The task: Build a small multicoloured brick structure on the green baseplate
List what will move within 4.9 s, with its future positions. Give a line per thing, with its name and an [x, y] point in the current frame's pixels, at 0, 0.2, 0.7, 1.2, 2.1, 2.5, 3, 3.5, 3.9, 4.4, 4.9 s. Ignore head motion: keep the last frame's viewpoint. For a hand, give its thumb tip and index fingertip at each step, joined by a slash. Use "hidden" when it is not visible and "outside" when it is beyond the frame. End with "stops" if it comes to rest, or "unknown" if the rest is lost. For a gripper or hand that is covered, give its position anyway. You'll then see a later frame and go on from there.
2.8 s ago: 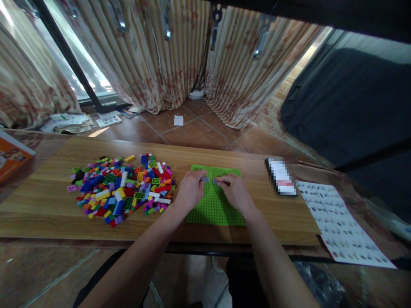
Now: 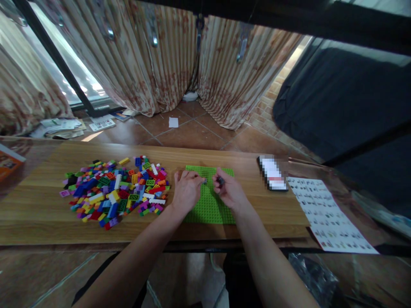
grey brick: [205, 181] [203, 180] [200, 180] [198, 186] [197, 187] [197, 187] [197, 187] [198, 187] [198, 186] stops
left hand: [202, 182]/[205, 184] [201, 183]/[204, 182] [194, 184]/[202, 179] [193, 184]/[199, 180] [194, 185]/[200, 185] [195, 184]/[200, 185] [195, 184]/[201, 186] [196, 184]/[199, 186] [196, 184]/[199, 186] [196, 185]/[199, 187] [198, 185]/[198, 179]
right hand: [216, 168]/[218, 177] [205, 180]/[205, 179] [205, 182]/[201, 180] [201, 185]/[204, 194] [201, 184]/[198, 186] [201, 183]/[199, 185] [202, 183]/[199, 185] [200, 185]/[200, 182] [200, 186]/[197, 184] [200, 188]/[198, 185] [220, 168]/[217, 173]

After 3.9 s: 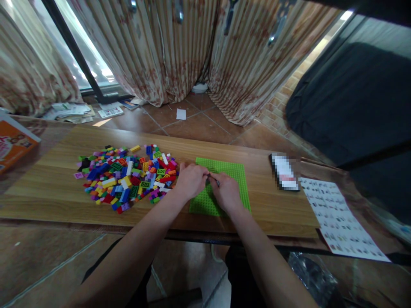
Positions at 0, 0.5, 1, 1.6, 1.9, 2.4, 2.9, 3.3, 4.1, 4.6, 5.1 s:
grey brick: hidden hidden hidden [226, 171] [223, 174] [220, 176] [217, 173] [215, 172] [212, 171] hidden hidden
left hand: [205, 176]/[208, 179] [206, 177]/[208, 180] [207, 177]/[208, 171] [209, 181]/[208, 177] [208, 181]/[209, 176] [201, 180]/[208, 171] stops
right hand: [210, 178]/[206, 176] [210, 181]/[207, 178] [233, 162]/[228, 167] [226, 170]/[226, 166] [221, 176]/[220, 168] [224, 179]/[218, 174] [222, 174]/[217, 172] [218, 175]/[214, 170] [214, 173]/[207, 169] stops

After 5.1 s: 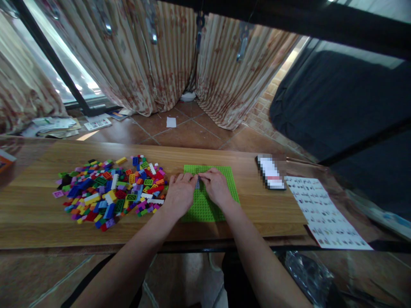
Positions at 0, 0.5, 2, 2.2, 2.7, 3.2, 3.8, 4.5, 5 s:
dark green brick: hidden hidden hidden hidden hidden hidden hidden [151, 167] [197, 176]
left hand: [188, 187]/[197, 179] [191, 187]/[197, 180] [180, 179]/[186, 172] [177, 178]/[183, 173] [161, 169]/[167, 162] [83, 179]/[91, 178] [102, 186]/[102, 182] [149, 171]/[154, 168] [195, 176]/[199, 176]
right hand: [202, 177]/[196, 177] [202, 178]/[199, 176] [202, 178]/[200, 178] [202, 178]/[201, 178] [187, 178]/[185, 177] [158, 194]/[154, 194] [161, 192]/[156, 193] [177, 184]/[171, 178] [201, 180]/[195, 175]

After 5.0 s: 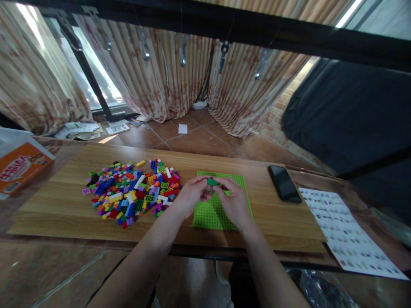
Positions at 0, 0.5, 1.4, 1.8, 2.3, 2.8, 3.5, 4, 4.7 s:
dark green brick: [212, 182] [220, 184] [220, 184] [219, 184] [221, 184] [223, 184] [218, 186] stops
left hand: [210, 182]/[214, 182] [204, 186]/[211, 179] [207, 196]/[217, 185] [208, 196]/[217, 186] [211, 193]/[217, 188] [209, 195]/[217, 186] [198, 182]/[202, 175] [179, 171]/[186, 165] [115, 164]/[116, 155]
right hand: [215, 186]/[210, 181] [223, 186]/[219, 183] [223, 187]/[218, 185] [222, 187]/[218, 185] [221, 186]/[218, 185] [224, 184]/[222, 177] [223, 185]/[219, 185] [223, 181]/[219, 182] [176, 206]/[172, 209]

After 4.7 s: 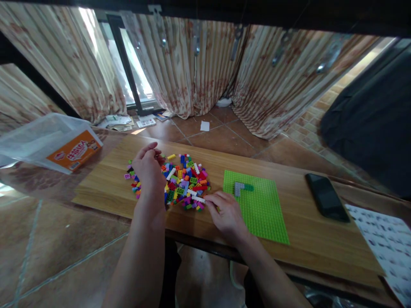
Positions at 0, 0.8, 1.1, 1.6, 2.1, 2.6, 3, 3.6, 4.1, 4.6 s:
small lime green brick: hidden hidden hidden [205, 181] [250, 178] [225, 186] [208, 189] hidden hidden hidden
red brick: hidden hidden hidden hidden hidden hidden [202, 183] [200, 183] [205, 183] [242, 186]
left hand: [157, 153]/[157, 145] [146, 153]/[146, 146] [147, 153]/[146, 146] [168, 151]/[169, 146] [218, 172]/[224, 168] [215, 170]/[221, 168] [177, 153]/[179, 149] [183, 155]/[184, 153] [196, 160]/[198, 157] [238, 187]/[243, 189]
right hand: [206, 201]/[201, 203] [183, 198]/[181, 190] [180, 195]/[178, 189] [205, 186]/[203, 175] [253, 182]/[248, 174] [227, 189]/[221, 182] [210, 194]/[208, 187] [202, 187]/[197, 183] [207, 185]/[202, 184] [244, 191]/[239, 187]

